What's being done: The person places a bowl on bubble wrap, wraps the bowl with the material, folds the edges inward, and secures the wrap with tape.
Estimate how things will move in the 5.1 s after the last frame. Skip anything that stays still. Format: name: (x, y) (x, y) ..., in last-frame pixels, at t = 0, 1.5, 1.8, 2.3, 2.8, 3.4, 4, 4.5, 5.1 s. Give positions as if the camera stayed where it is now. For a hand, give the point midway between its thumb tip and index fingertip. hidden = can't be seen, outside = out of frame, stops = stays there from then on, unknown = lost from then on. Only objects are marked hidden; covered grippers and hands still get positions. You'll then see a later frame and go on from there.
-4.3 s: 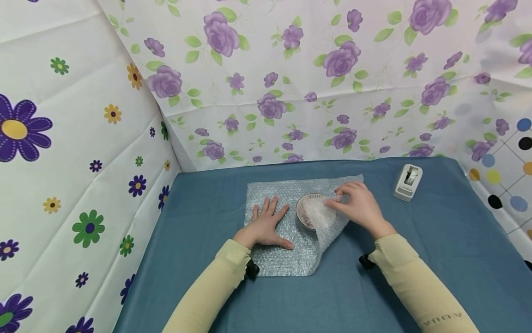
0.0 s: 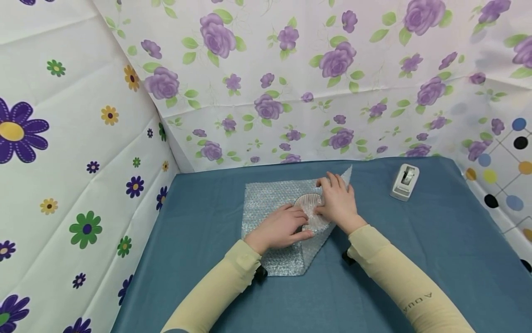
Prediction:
right hand: (312, 197) (313, 197) (314, 196) (314, 195) (316, 188) (349, 169) (346, 177) stops

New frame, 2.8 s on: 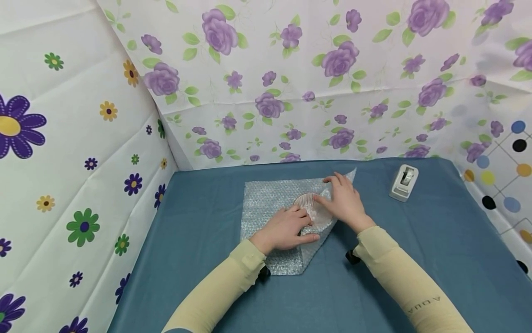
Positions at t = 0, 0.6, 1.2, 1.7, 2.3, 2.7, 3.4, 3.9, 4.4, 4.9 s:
right hand: (316, 187) (348, 169) (346, 177) (348, 177) (348, 175) (348, 175) (351, 172) stops

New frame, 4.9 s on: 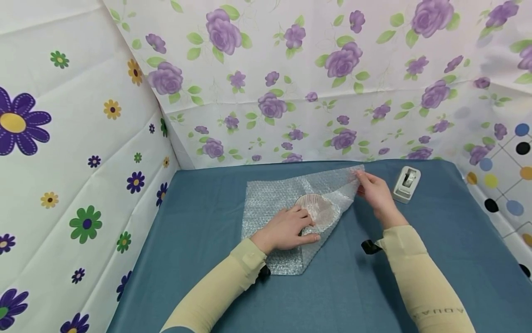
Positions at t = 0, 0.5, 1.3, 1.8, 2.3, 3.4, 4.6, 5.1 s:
left hand: (312, 230) (312, 230) (312, 230) (312, 230) (312, 231) (312, 230) (297, 224) (288, 218)
right hand: (351, 171) (343, 175) (332, 184) (326, 187) (323, 191) (317, 204) (313, 207) (310, 211)

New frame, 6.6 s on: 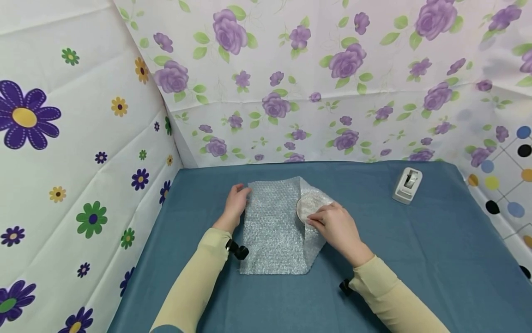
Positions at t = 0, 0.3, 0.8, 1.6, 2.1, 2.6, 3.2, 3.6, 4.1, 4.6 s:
left hand: (244, 185) (243, 185) (244, 185) (248, 184) (252, 182) (258, 180) (278, 182) (294, 191) (300, 197) (302, 199)
right hand: (304, 219) (305, 219) (306, 220) (311, 226) stops

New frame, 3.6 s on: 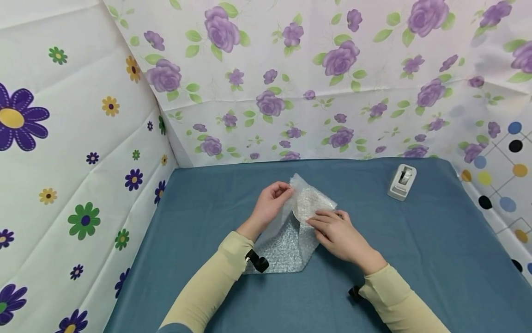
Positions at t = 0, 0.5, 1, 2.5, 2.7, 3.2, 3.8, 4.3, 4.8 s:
left hand: (289, 190) (296, 195) (298, 197) (307, 206) (306, 205) (305, 209) (307, 221) stops
right hand: (306, 225) (306, 225) (308, 225) (326, 212) (326, 211) (327, 207) (318, 216) (314, 219) (313, 221)

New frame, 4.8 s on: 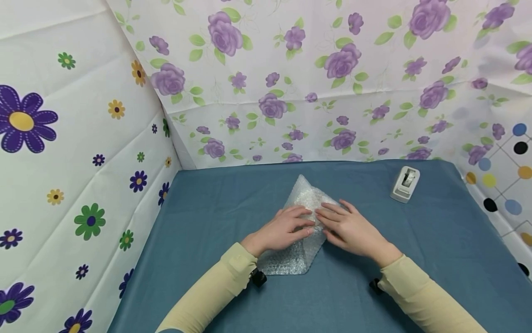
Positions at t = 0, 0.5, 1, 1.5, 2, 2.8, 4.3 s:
left hand: (310, 227) (310, 227) (309, 227) (307, 227) (305, 221) (251, 213) (256, 242)

